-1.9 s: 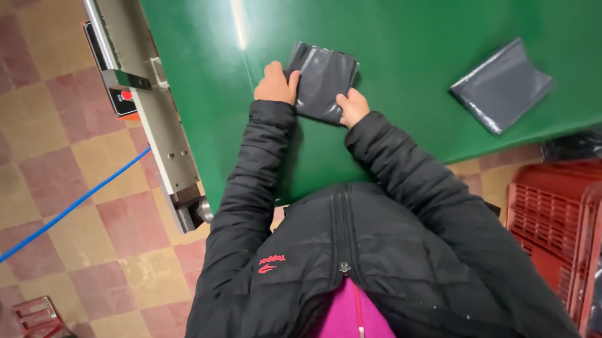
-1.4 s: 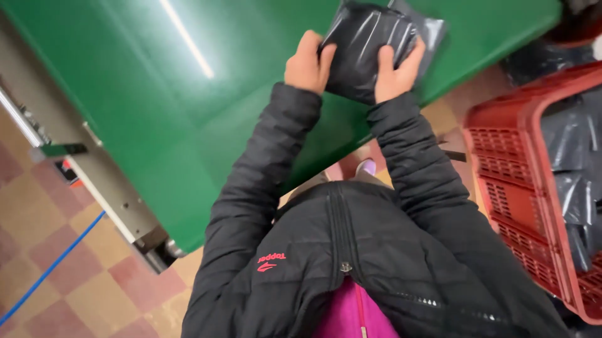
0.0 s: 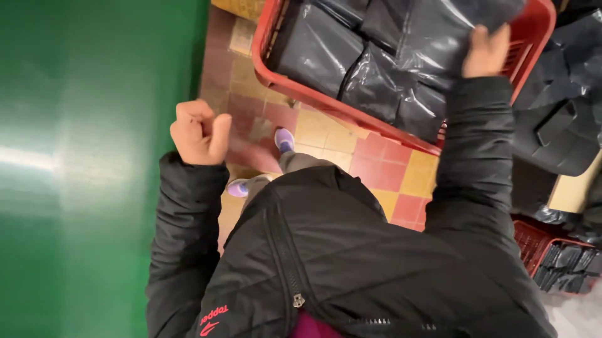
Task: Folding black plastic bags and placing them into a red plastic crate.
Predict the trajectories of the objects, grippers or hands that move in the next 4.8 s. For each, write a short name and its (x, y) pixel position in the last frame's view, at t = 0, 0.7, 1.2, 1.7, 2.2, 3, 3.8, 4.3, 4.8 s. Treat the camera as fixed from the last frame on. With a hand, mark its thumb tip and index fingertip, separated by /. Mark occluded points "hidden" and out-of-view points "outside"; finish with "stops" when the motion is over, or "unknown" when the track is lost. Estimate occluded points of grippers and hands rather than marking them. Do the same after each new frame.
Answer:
black plastic bag: (450, 33) (464, 35) (437, 73) stops
black plastic bag: hidden hidden hidden (72, 34) (42, 75) (56, 50) (58, 75) (59, 82) (116, 55)
left hand: (224, 114)/(208, 116) (205, 127)/(210, 139) (193, 147)/(178, 158) (186, 146)/(150, 120) (148, 130)/(137, 115) outside (39, 132)/(58, 94) (113, 134)/(86, 128) (85, 74)/(113, 81)
right hand: (478, 27)/(490, 8) (491, 40)/(519, 3) (221, 92)/(207, 84) (212, 51)/(218, 47) (210, 85)/(194, 51) outside (62, 48)/(43, 48) (107, 59)/(92, 57) (169, 90)/(158, 85)

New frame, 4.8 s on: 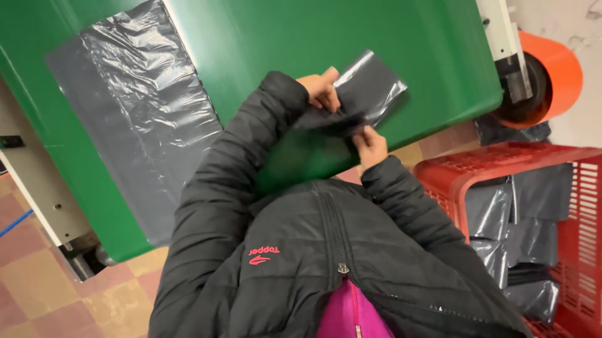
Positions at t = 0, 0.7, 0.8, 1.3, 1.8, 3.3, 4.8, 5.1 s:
black plastic bag: (359, 96) (345, 121) stops
black plastic bag: (136, 117) (136, 117) (136, 117) (198, 156) (191, 173) (191, 105) (157, 135) (180, 145)
left hand: (334, 88)/(334, 102) (304, 127)/(287, 110) (280, 169)/(259, 145) (215, 223)/(207, 211) (218, 242)/(196, 224) (108, 105)/(96, 95) (116, 174)/(114, 170) (153, 177)/(158, 174)
right hand: (355, 138)/(352, 129) (362, 127)/(370, 113) (318, 145)/(321, 126) (237, 206)/(224, 182) (239, 233)/(206, 231) (211, 91)/(221, 91) (155, 172)/(140, 164) (177, 193)/(163, 190)

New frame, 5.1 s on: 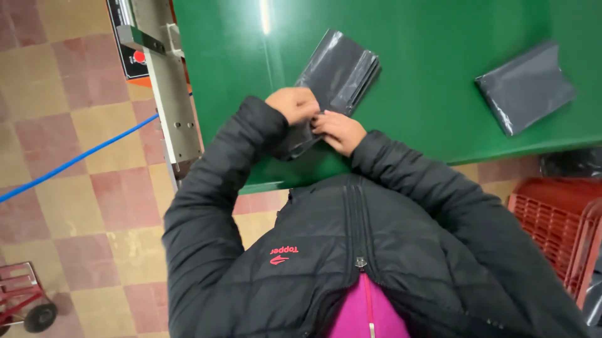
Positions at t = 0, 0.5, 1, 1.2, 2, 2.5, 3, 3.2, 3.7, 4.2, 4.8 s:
black plastic bag: (329, 89) (350, 84) (478, 94) (501, 89) (574, 148) (595, 333) (589, 322) stops
black plastic bag: hidden hidden hidden hidden hidden hidden outside outside (563, 69) (576, 20) (513, 7)
left hand: (311, 113)/(310, 112) (333, 68)/(319, 62) (483, 69)/(477, 60) (513, 59)/(501, 53) outside (559, 200)/(542, 196) (504, 187)/(494, 181) (488, 175)/(504, 157) (491, 146)/(495, 144) (490, 84)/(490, 82) outside
right hand: (324, 138)/(315, 130) (358, 109)/(356, 98) (509, 101)/(542, 101) (539, 91)/(577, 91) outside outside outside outside (543, 121)/(574, 127) outside outside

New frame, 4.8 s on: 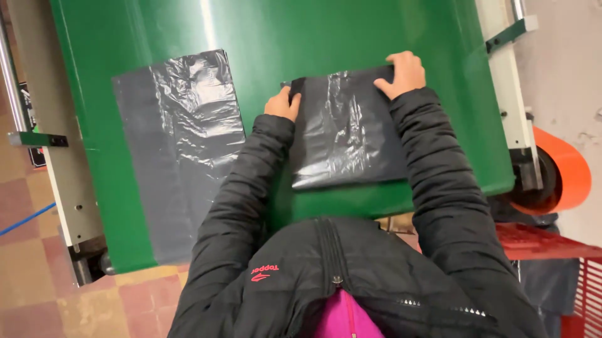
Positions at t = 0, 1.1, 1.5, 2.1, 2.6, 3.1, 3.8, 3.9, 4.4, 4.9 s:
black plastic bag: (346, 129) (344, 154) (350, 163) (362, 159) (359, 176) stops
black plastic bag: (179, 150) (179, 150) (179, 150) (179, 150) (187, 189) (192, 200) (218, 120) (219, 121) (207, 124) (203, 120)
left hand: (299, 93)/(290, 92) (282, 146)/(282, 133) (317, 190)/(313, 188) (341, 148)/(330, 146) (204, 230)/(198, 239) (156, 279)/(159, 275) (139, 127)/(126, 119) (141, 129)/(124, 118) (137, 129)/(108, 113) (122, 112)/(161, 104)
right hand: (379, 77)/(395, 59) (379, 170)/(375, 165) (347, 194)/(341, 180) (373, 171)/(364, 162) (269, 244)/(248, 228) (233, 273)/(204, 263) (233, 80)/(239, 73) (227, 80)/(234, 74) (206, 84)/(205, 68) (191, 94)/(185, 83)

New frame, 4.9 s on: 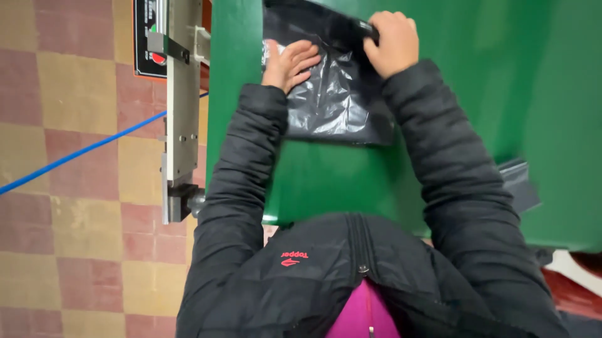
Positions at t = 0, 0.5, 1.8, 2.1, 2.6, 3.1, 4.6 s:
black plastic bag: (329, 75) (328, 127) (369, 153) (479, 204) (519, 192) (542, 267) outside
left hand: (272, 37)/(310, 42) (279, 135)/(256, 102) (360, 131)/(346, 126) (451, 176)/(443, 171) (497, 154)/(484, 146) (521, 244)/(537, 237) (482, 281)/(481, 275)
right hand: (370, 43)/(370, 28) (355, 148)/(354, 150) (372, 160)/(373, 160) (474, 197)/(507, 191) (520, 190)/(556, 192) (523, 251)/(578, 231) outside

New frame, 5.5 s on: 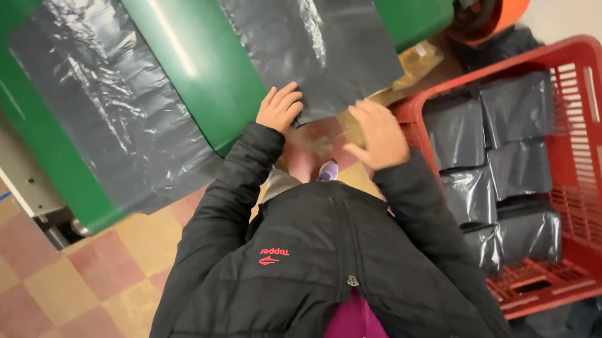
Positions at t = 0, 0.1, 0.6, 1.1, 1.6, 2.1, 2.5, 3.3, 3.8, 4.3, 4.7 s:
black plastic bag: (315, 47) (294, 42) (265, 11) (290, 6) outside (271, 37) (271, 49) (311, 56) (295, 78) stops
black plastic bag: (113, 103) (113, 103) (113, 103) (113, 103) (113, 103) (113, 103) (113, 103) (113, 103) (113, 103) (165, 118) (146, 91)
left hand: (291, 109)/(296, 104) (279, 114)/(285, 105) (216, 15)/(215, 2) outside (303, 30)/outside (202, 37)/(233, 32) (248, 96)/(245, 92) (289, 42)/(277, 46) (183, 128)/(177, 134) (144, 197)/(150, 195) (52, 153)/(63, 145)
right hand: (347, 146)/(352, 109) (332, 133)/(335, 92) outside outside outside (314, 57)/(307, 52) (294, 73)/(287, 61) (328, 76)/(324, 68) (239, 144)/(218, 129) (200, 179)/(173, 178) (199, 122)/(191, 122)

